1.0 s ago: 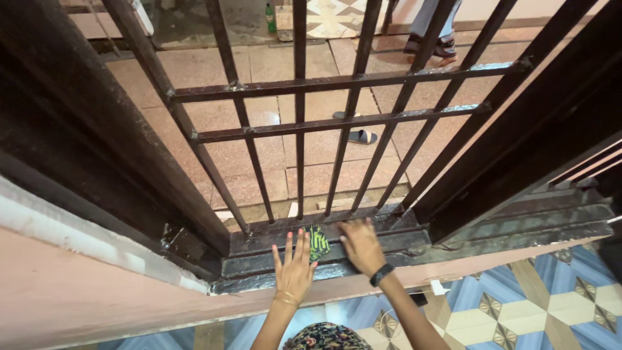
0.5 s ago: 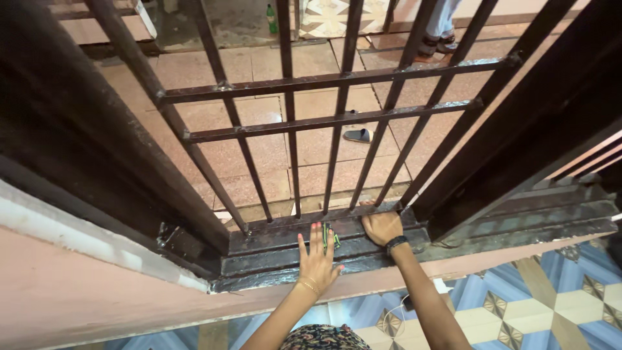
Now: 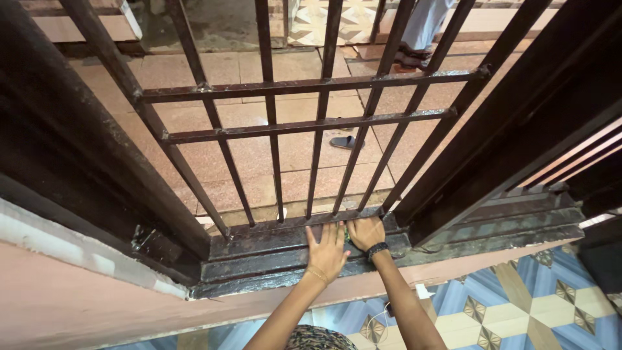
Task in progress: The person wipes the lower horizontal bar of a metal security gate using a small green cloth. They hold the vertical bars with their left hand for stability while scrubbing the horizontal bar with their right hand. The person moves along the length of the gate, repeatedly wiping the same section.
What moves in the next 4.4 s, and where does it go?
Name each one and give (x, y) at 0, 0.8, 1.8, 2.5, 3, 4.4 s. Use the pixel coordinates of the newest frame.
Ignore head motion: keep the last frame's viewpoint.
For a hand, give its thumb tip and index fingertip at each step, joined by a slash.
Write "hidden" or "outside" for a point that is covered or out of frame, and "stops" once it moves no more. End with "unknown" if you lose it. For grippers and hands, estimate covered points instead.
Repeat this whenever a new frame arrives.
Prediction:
small green patterned cloth: (344, 234) (338, 236) (288, 242) (288, 251) (241, 251) (265, 243)
left hand: (351, 251)/(339, 218) (359, 261)/(336, 230) (291, 253)/(289, 233) (285, 252)/(288, 242) (248, 257)/(250, 245) (283, 246)/(273, 234)

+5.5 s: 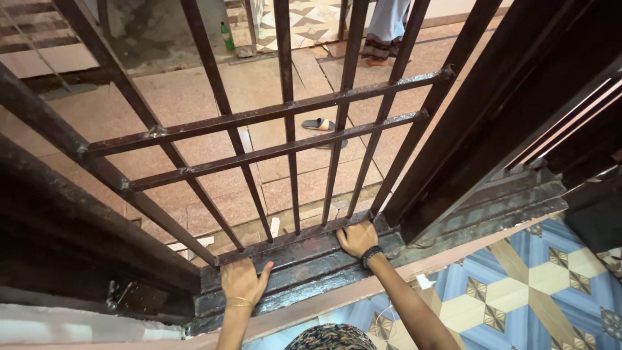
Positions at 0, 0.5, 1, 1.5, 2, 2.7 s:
small green patterned cloth: hidden hidden hidden hidden (313, 257) (257, 270)
left hand: (274, 262)/(245, 259) (354, 249)/(327, 233) (300, 263)/(274, 255) (311, 273)/(279, 251) (312, 262)/(316, 245) (257, 280)/(261, 264)

